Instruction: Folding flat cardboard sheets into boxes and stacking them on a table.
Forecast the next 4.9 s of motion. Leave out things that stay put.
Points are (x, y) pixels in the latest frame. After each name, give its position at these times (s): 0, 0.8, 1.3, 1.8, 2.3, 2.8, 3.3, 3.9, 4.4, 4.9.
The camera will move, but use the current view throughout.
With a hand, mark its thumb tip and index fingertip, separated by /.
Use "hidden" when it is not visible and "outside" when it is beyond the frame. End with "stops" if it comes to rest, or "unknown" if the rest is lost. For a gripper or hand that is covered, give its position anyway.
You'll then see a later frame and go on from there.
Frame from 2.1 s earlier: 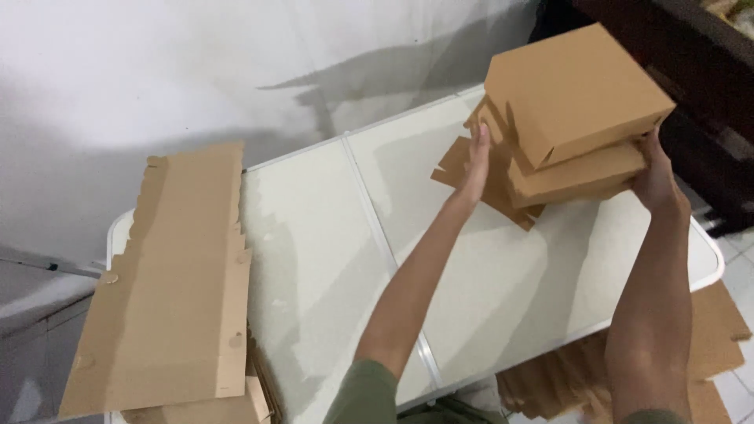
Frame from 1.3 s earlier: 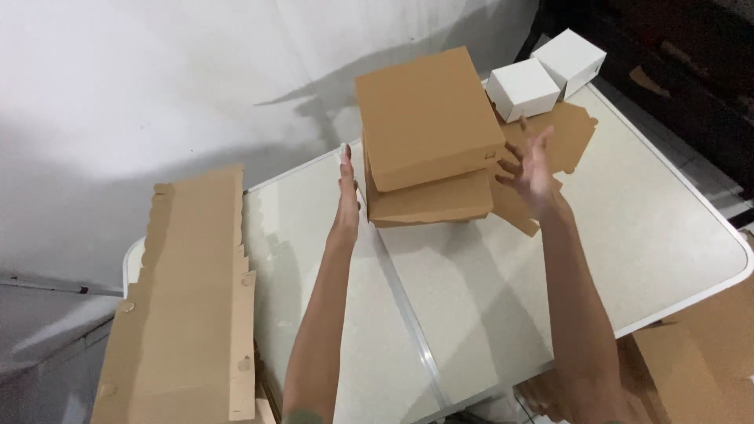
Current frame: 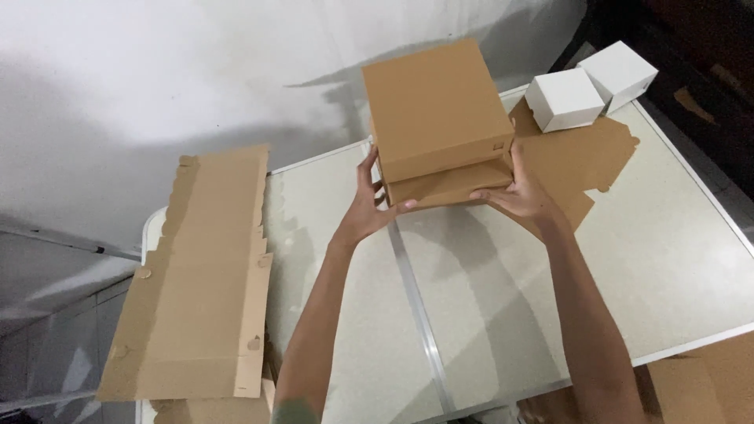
brown cardboard box: (437, 108) (444, 91) (441, 89) (440, 92) (440, 92) (430, 91) (429, 95) (446, 99) (452, 99) (456, 97)
brown cardboard box: (448, 185) (456, 164) (456, 161) (452, 165) (452, 165) (442, 162) (441, 165) (451, 170) (459, 170) (464, 168)
brown cardboard box: (450, 204) (454, 189) (453, 187) (448, 193) (456, 191) (442, 193) (441, 198) (448, 193) (451, 193) (454, 192)
left hand: (419, 205)/(376, 144) (425, 191)/(391, 138) (425, 193)/(390, 139) (400, 244)/(359, 198) (414, 208)/(386, 180) (410, 188)/(370, 158) (417, 177)/(376, 133) (421, 199)/(392, 162) (423, 199)/(401, 166) (426, 202)/(399, 163)
right hand: (473, 205)/(506, 126) (497, 174)/(521, 115) (471, 172)/(490, 141) (481, 226)/(503, 221) (475, 195)/(494, 186) (452, 181)/(508, 134) (445, 172)/(490, 105) (456, 189)/(490, 142) (473, 176)/(501, 152) (479, 175)/(522, 155)

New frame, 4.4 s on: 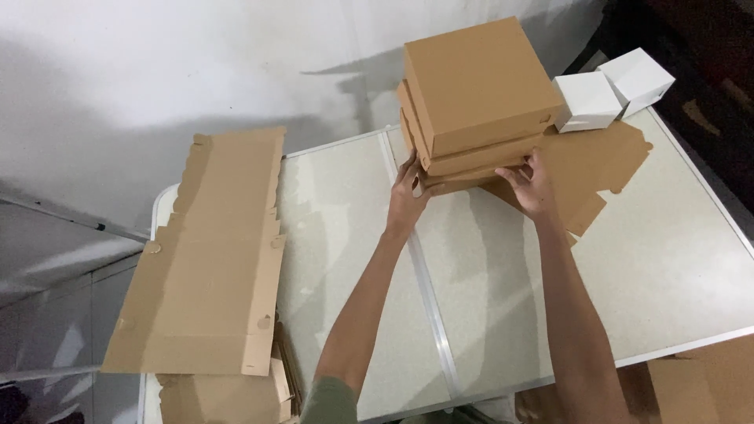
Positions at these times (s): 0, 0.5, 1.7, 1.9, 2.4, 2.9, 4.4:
brown cardboard box: (481, 86) (484, 84) (467, 103) stops
flat scalloped cardboard sheet: (216, 245) (216, 245) (299, 270) (318, 264) (337, 265) (320, 272) (345, 252)
left hand: (442, 186)/(421, 152) (445, 189)/(420, 149) (399, 290)/(400, 285) (351, 302)/(351, 287) (268, 320)/(280, 302) (360, 317)/(325, 284) (393, 282)/(385, 248)
right hand: (493, 165)/(522, 143) (498, 165)/(540, 149) (430, 267)/(431, 257) (441, 293)/(432, 253) (477, 284)/(460, 277) (406, 309)/(407, 294) (335, 192)/(345, 169)

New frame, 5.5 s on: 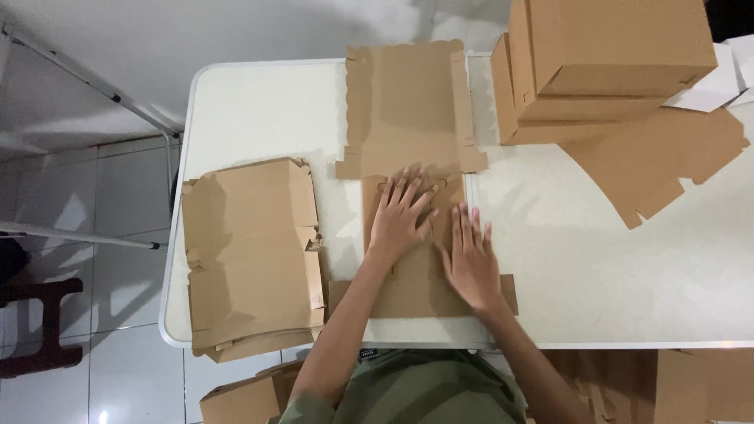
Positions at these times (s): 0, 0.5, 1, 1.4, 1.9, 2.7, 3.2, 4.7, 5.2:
flat scalloped cardboard sheet: (412, 179) (412, 179) (415, 179) (417, 178) (420, 178) (417, 177) (419, 179) (412, 130) (419, 129)
left hand: (438, 213)/(436, 190) (439, 215)/(436, 190) (382, 177)/(388, 166) (392, 197)/(389, 185) (432, 292)/(389, 246) (427, 254)/(386, 202) (429, 278)/(389, 233) (401, 232)/(399, 208) (400, 211)/(390, 173)
right hand: (438, 246)/(452, 210) (444, 245)/(450, 235) (397, 235)/(410, 193) (393, 250)/(392, 209) (396, 243)/(391, 206) (411, 251)/(398, 213) (402, 249)/(391, 210) (397, 186)/(395, 157) (398, 219)/(394, 175)

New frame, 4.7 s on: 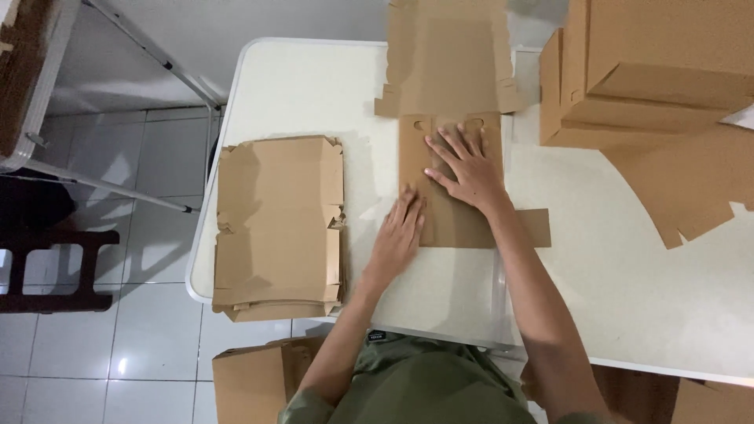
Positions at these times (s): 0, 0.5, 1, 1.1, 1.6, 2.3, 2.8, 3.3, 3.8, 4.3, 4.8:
left hand: (424, 219)/(425, 195) (425, 198)/(421, 159) (422, 182)/(422, 160) (431, 171)/(426, 149) (440, 173)/(428, 140) (443, 245)/(421, 209) (440, 158)/(427, 127) (441, 180)/(428, 146) (446, 262)/(422, 223) (441, 179)/(424, 149) (444, 182)/(426, 148)
right hand: (426, 173)/(427, 144) (423, 206)/(424, 161) (422, 231)/(426, 167) (420, 232)/(427, 169) (424, 230)/(432, 173) (429, 227)/(427, 173) (435, 230)/(430, 176) (440, 228)/(431, 175) (428, 233)/(425, 176) (439, 236)/(429, 180) (437, 236)/(429, 182)

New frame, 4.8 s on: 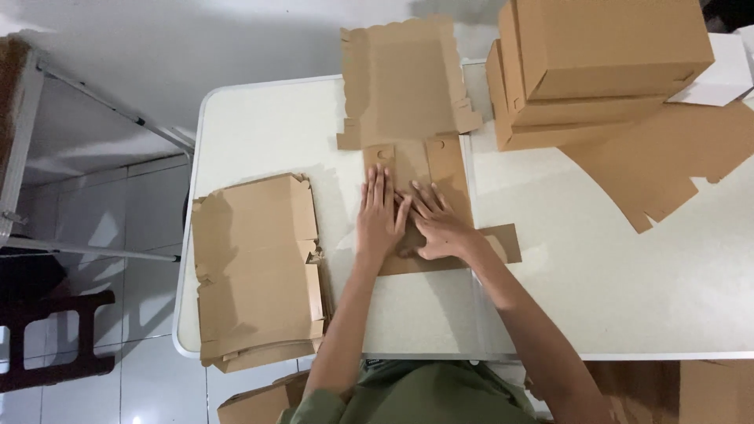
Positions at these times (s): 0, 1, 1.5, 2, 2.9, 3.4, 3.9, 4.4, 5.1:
left hand: (411, 200)/(389, 169) (418, 197)/(394, 163) (430, 211)/(415, 174) (441, 225)/(439, 183) (448, 235)/(447, 190) (450, 246)/(441, 194) stops
right hand: (413, 254)/(398, 202) (421, 254)/(400, 198) (432, 240)/(428, 215) (465, 239)/(467, 222) (440, 238)/(443, 201) (458, 238)/(440, 210) (444, 159)/(444, 146) (432, 166)/(442, 134) (449, 258)/(465, 220)

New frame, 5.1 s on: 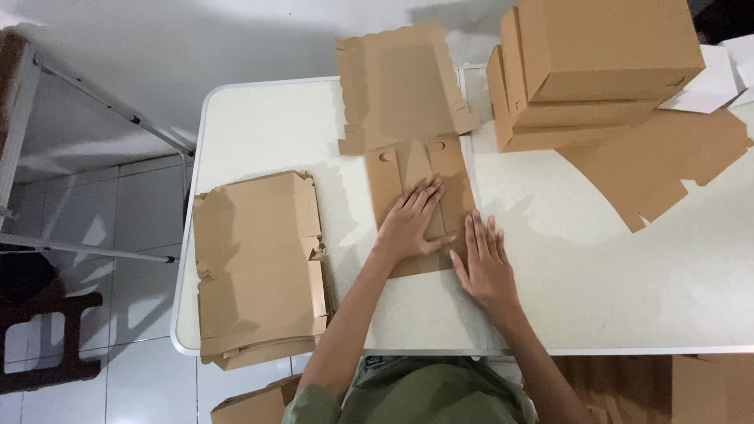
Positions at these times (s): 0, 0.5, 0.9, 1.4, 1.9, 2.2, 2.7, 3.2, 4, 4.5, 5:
flat scalloped cardboard sheet: (411, 148) (411, 148) (412, 171) (411, 174) (412, 173) (413, 173) (413, 175) (422, 174) stops
left hand: (456, 246)/(443, 187) (457, 240)/(441, 187) (452, 271)/(446, 212) (464, 275)/(444, 219) (459, 276)/(446, 214) (465, 269)/(445, 211) (464, 269)/(445, 212) (447, 257)/(440, 214) (423, 233)/(402, 200) stops
right hand: (451, 255)/(466, 218) (464, 298)/(477, 261) (478, 240)/(476, 216) (430, 192)/(445, 160) (455, 273)/(465, 234) (464, 302)/(476, 262) (493, 303)/(489, 284) (442, 234)/(445, 203) (424, 198)/(446, 165) (447, 203)/(451, 175) (449, 228)/(458, 197)

